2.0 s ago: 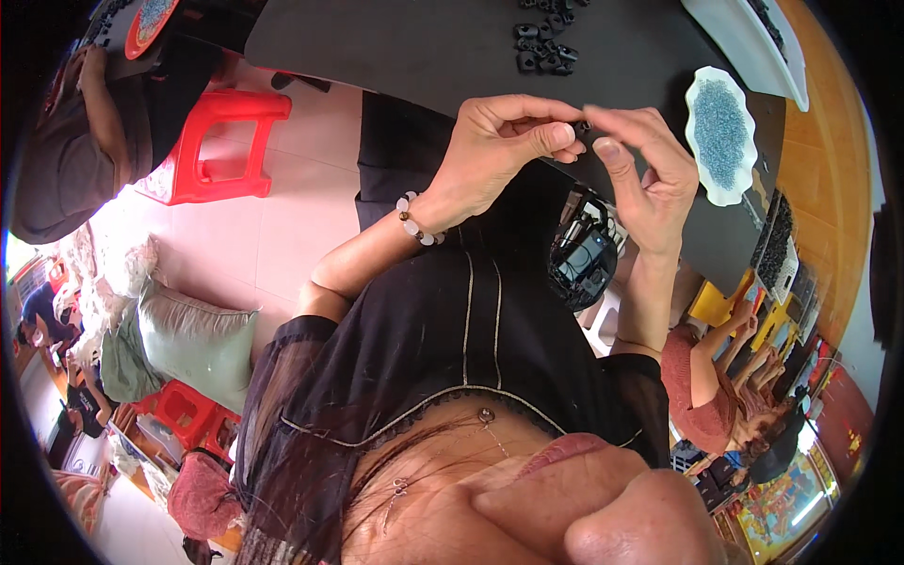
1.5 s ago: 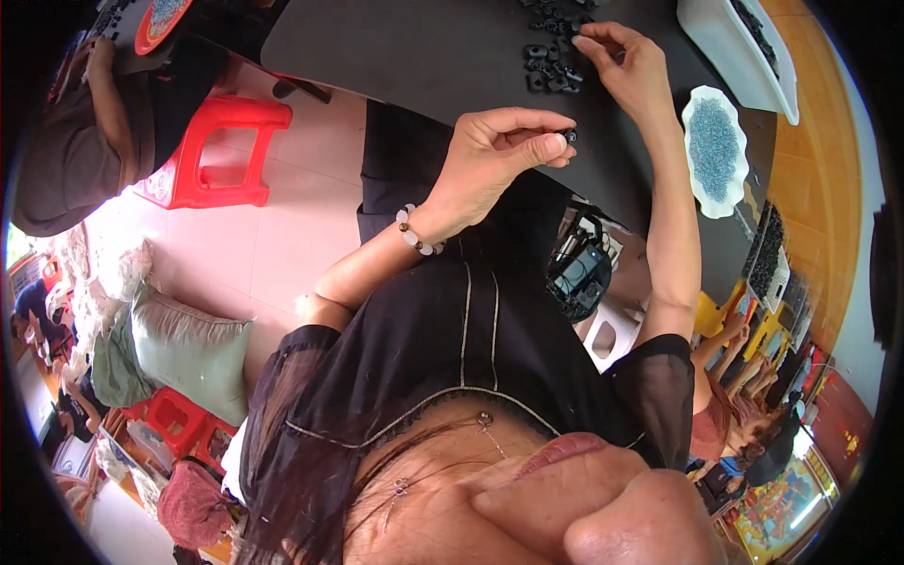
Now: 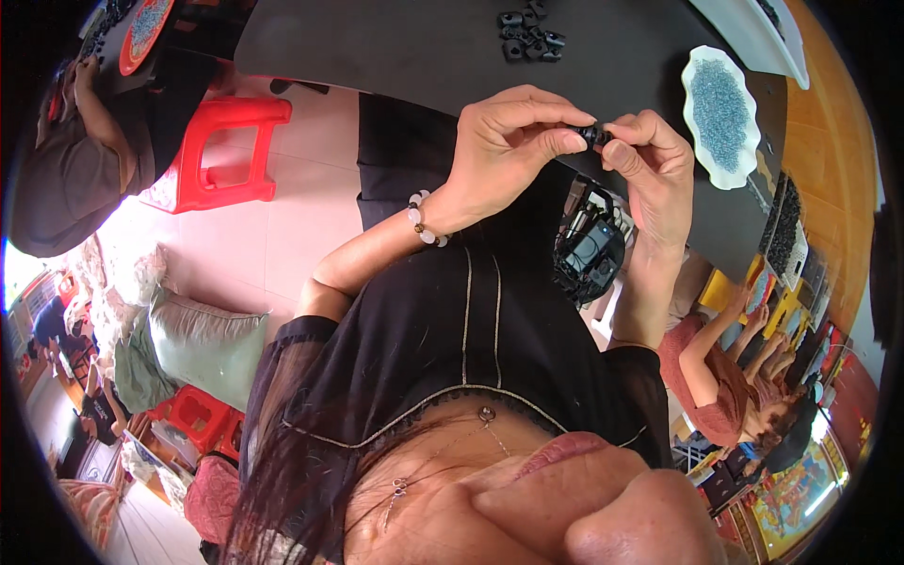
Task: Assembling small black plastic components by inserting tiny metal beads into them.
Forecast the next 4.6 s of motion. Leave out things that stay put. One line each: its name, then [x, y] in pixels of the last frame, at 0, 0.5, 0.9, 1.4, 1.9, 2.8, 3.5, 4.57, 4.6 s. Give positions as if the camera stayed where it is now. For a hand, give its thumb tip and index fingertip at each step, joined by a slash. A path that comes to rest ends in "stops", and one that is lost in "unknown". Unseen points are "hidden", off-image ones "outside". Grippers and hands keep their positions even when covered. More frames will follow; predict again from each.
small black plastic plunger: [588, 136] [587, 132] [585, 137] [584, 141] [582, 153] [587, 144] [574, 145] hidden hidden
black plastic housing: [603, 137] [601, 137] [598, 141] [597, 144] [591, 156] [605, 149] [592, 147] hidden hidden
left hand: [579, 143]/[588, 122] [575, 138]/[584, 118] [574, 141]/[583, 120] [575, 149]/[582, 125] [566, 150]/[580, 140] [586, 155]/[601, 100] [574, 156]/[591, 105] [540, 103]/[565, 95] [541, 103]/[565, 94]
right hand: [605, 147]/[609, 131] [612, 141]/[604, 122] [613, 139]/[603, 124] [609, 143]/[606, 133] [590, 151]/[592, 150] [638, 140]/[577, 127] [628, 143]/[574, 130] outside outside

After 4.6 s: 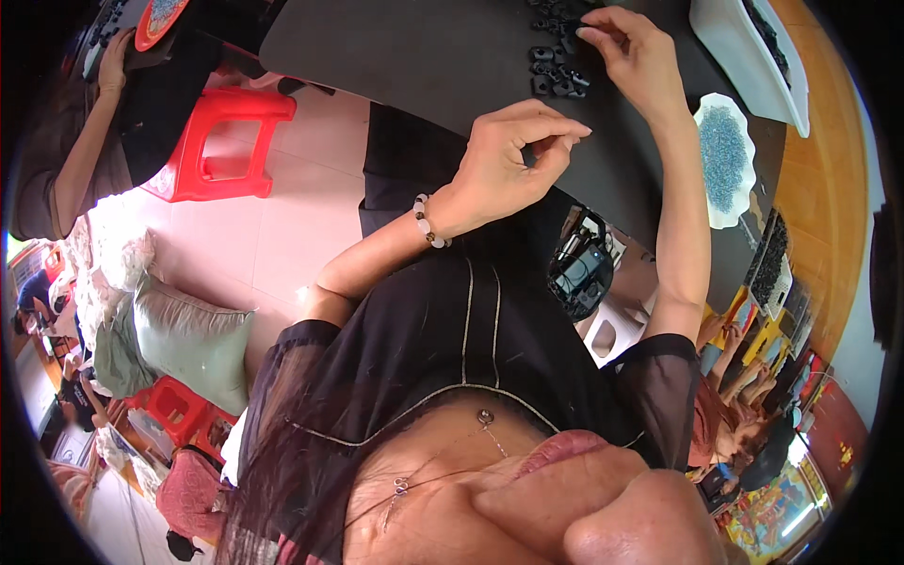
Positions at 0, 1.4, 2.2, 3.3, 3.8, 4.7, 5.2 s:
small black plastic plunger: hidden [598, 141] [621, 167] [582, 153] [551, 142] [571, 145] [589, 174]
tiny metal spring: hidden hidden [673, 175] [592, 152] [559, 141] [581, 145] hidden
black plastic housing: hidden hidden hidden hidden hidden [611, 146] [606, 179]
left hand: [560, 141]/[584, 134] [599, 157]/[606, 137] [613, 181]/[622, 151] [582, 169]/[588, 144] [551, 160]/[555, 136] [569, 162]/[576, 137] [579, 181]/[593, 159]
right hand: [597, 32]/[600, 19] [725, 177]/[727, 167] [684, 181]/[690, 161] [624, 146]/[614, 125] [548, 66]/[536, 53] [618, 148]/[612, 128] [609, 182]/[609, 169]

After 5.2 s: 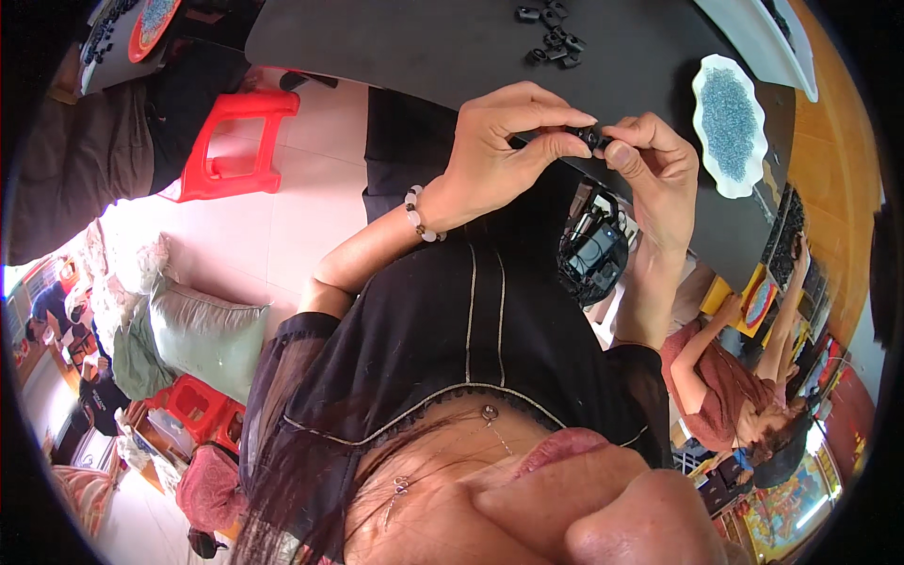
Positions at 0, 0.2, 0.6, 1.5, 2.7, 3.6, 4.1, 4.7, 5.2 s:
small black plastic plunger: [585, 137] [587, 145] [588, 152] [586, 163] [595, 161] [593, 162] stops
black plastic housing: [603, 141] [603, 146] [600, 152] [599, 164] [609, 165] [607, 164] [604, 167] stops
left hand: [575, 146]/[587, 121] [582, 157]/[592, 130] [583, 159]/[592, 136] [581, 172]/[590, 147] [590, 168]/[600, 146] [584, 168]/[595, 149] [582, 169]/[592, 147] [577, 169]/[591, 153] [575, 164]/[596, 154]
right hand: [607, 144]/[606, 131] [606, 148]/[605, 141] [608, 150]/[606, 150] [608, 165]/[605, 164] [618, 164]/[615, 165] [613, 161]/[609, 164] [614, 169]/[610, 168] [601, 167]/[604, 169] [600, 165]/[602, 170]

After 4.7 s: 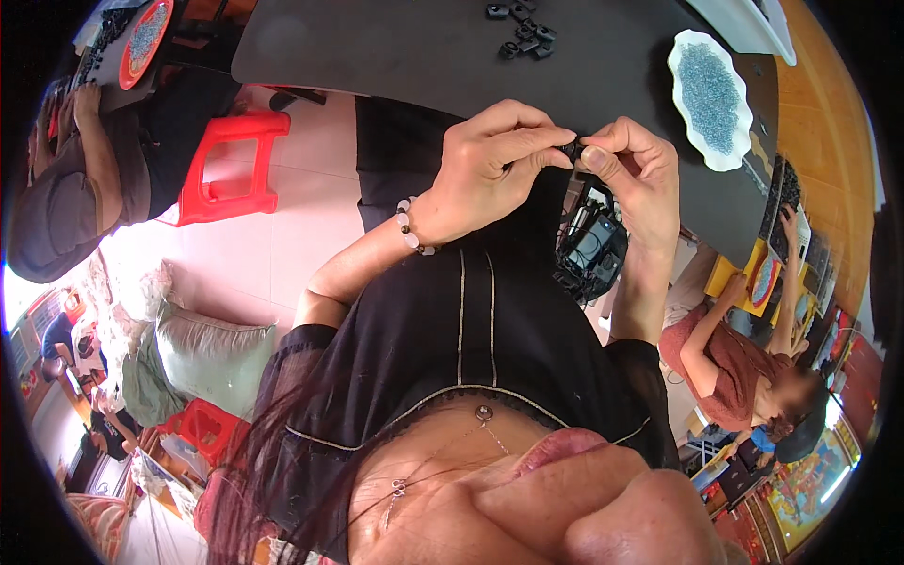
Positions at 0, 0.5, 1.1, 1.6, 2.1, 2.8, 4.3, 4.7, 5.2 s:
small black plastic plunger: [569, 148] [571, 150] [578, 151] [571, 130] [579, 148] [563, 127] hidden hidden hidden
black plastic housing: [581, 150] [581, 151] [589, 154] [581, 131] [593, 150] [579, 126] hidden hidden hidden
small black plastic plunger: hidden hidden hidden hidden hidden hidden [523, 47] [515, 55] [569, 89]
left hand: [559, 154]/[571, 136] [557, 150]/[576, 137] [556, 148]/[581, 134] [557, 133]/[572, 115] [571, 153]/[589, 130] [564, 140]/[575, 113] [518, 81]/[516, 69] [512, 68]/[515, 46] [568, 101]/[578, 82]
right hand: [583, 149]/[586, 151] [582, 148]/[584, 153] [592, 151]/[596, 155] [582, 135]/[584, 132] [618, 143]/[558, 127] [627, 108]/[560, 118] [545, 57]/[543, 33] [560, 36]/[551, 15] [708, 83]/[711, 71]

